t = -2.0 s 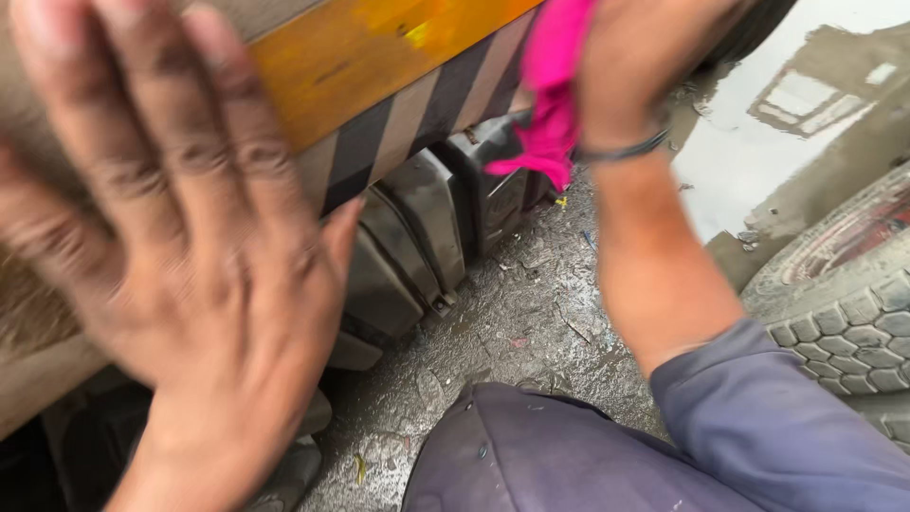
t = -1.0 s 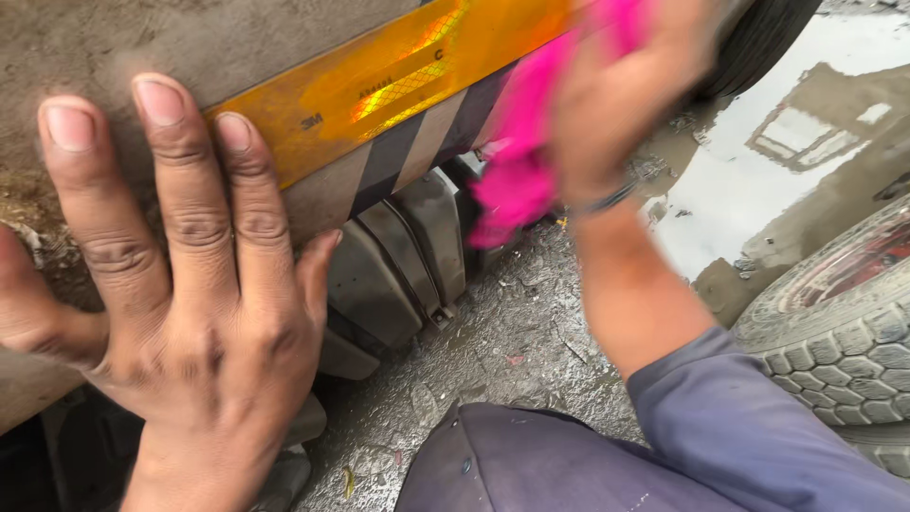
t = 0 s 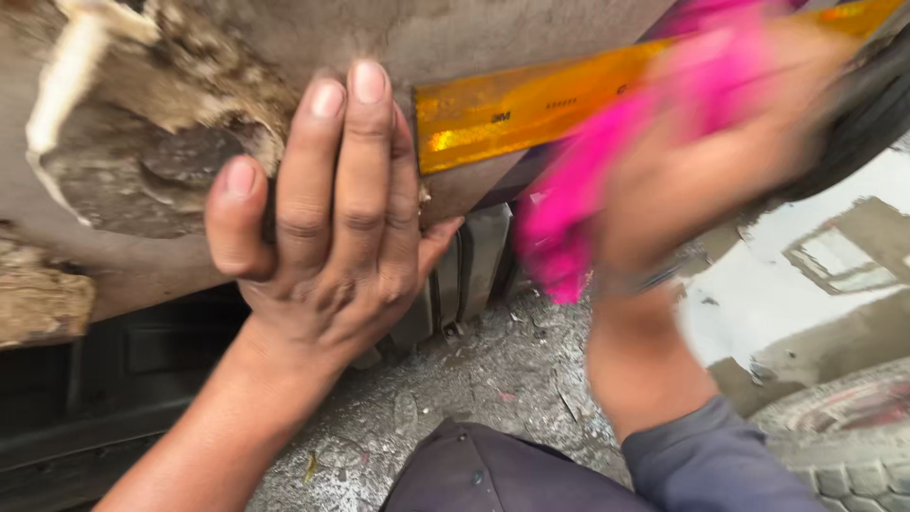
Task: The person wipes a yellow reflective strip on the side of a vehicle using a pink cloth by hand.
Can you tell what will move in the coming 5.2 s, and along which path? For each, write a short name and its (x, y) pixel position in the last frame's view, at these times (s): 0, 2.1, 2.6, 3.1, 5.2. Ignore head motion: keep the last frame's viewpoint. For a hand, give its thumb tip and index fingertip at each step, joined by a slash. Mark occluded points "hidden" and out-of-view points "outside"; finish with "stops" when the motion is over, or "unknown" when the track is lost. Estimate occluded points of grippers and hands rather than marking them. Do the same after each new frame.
pink cloth: (611, 154) (598, 107) (645, 109) hidden (655, 120)
left hand: (383, 183)/(372, 99) (422, 207)/(364, 95) (435, 197)/(370, 82) (426, 168)/(408, 74) (461, 156)/(418, 42)
right hand: (536, 123)/(556, 80) (648, 68)/(680, 60) (692, 71)/(729, 54) unknown

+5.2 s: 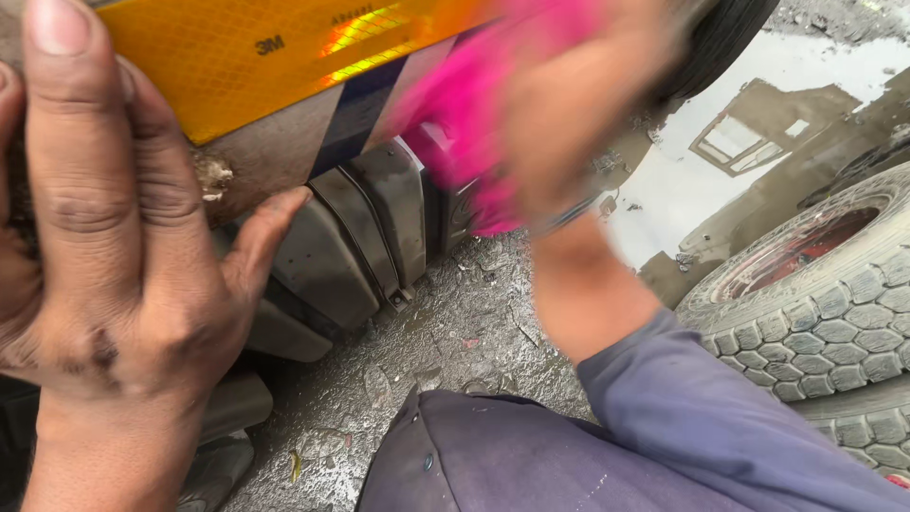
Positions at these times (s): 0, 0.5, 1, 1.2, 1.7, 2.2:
pink cloth: (476, 102) (412, 120) (331, 143) (293, 153) (289, 162) (349, 136)
left hand: (249, 198)/(114, 81) (250, 210)/(114, 95) (260, 210)/(131, 104) (203, 195)/(151, 86) (199, 205)/(151, 97) (223, 199)/(162, 104)

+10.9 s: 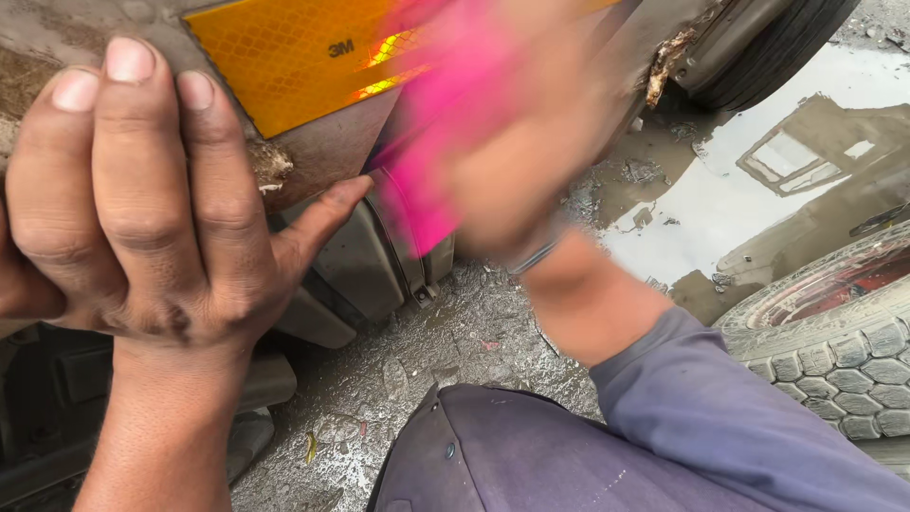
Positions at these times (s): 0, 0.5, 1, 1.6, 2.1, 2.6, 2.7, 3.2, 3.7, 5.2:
pink cloth: (444, 121) (539, 83) (562, 96) (485, 97) (611, 96) (619, 129) (550, 123) (527, 143) hidden (460, 156)
left hand: (313, 218)/(185, 96) (313, 216)/(179, 91) (326, 223)/(202, 103) (324, 222)/(201, 114) (327, 220)/(213, 117) (305, 235)/(204, 124) (284, 235)/(190, 126) (231, 242)/(231, 171) (255, 207)/(233, 129) (88, 286)/outside
right hand: (544, 40)/(621, 5) outside outside (495, 42)/(532, 4) outside outside outside outside/(620, 4) unknown

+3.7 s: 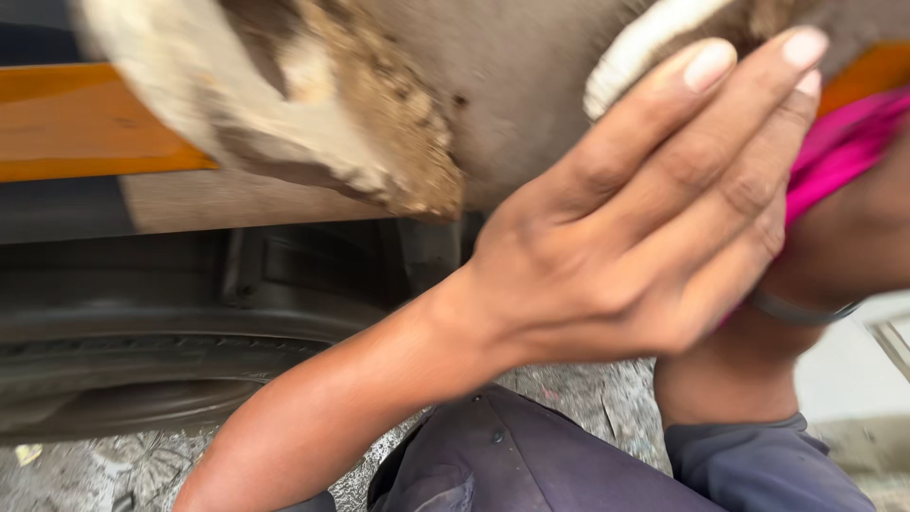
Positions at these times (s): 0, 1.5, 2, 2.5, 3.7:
pink cloth: hidden (653, 171) (681, 170) (674, 176) (632, 158)
left hand: (510, 148)/(535, 91) (379, 159)/(344, 58) (342, 166)/(295, 115) (439, 158)/(399, 56) (459, 105)/(476, 21)

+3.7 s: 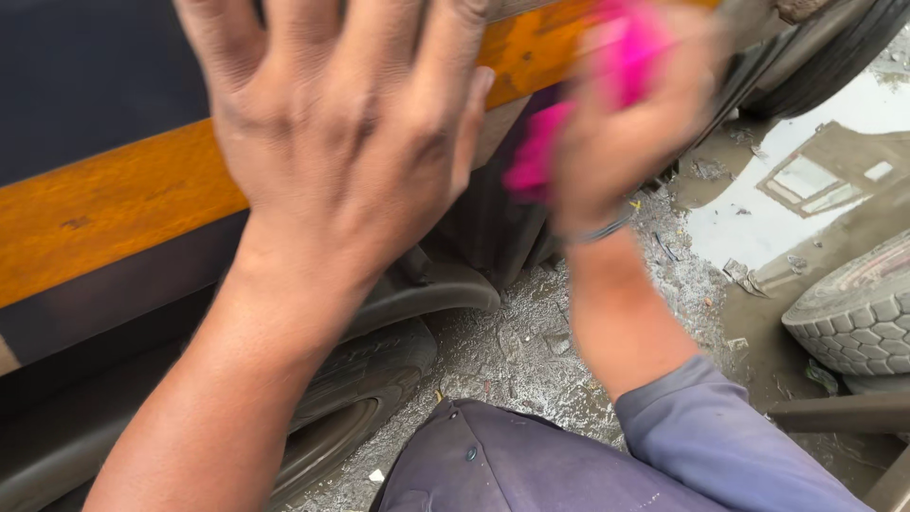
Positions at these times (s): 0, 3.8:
pink cloth: (586, 97) (602, 135)
left hand: (398, 91)/outside (385, 76)/(341, 18)
right hand: (612, 27)/(623, 25) (681, 1)/(691, 17)

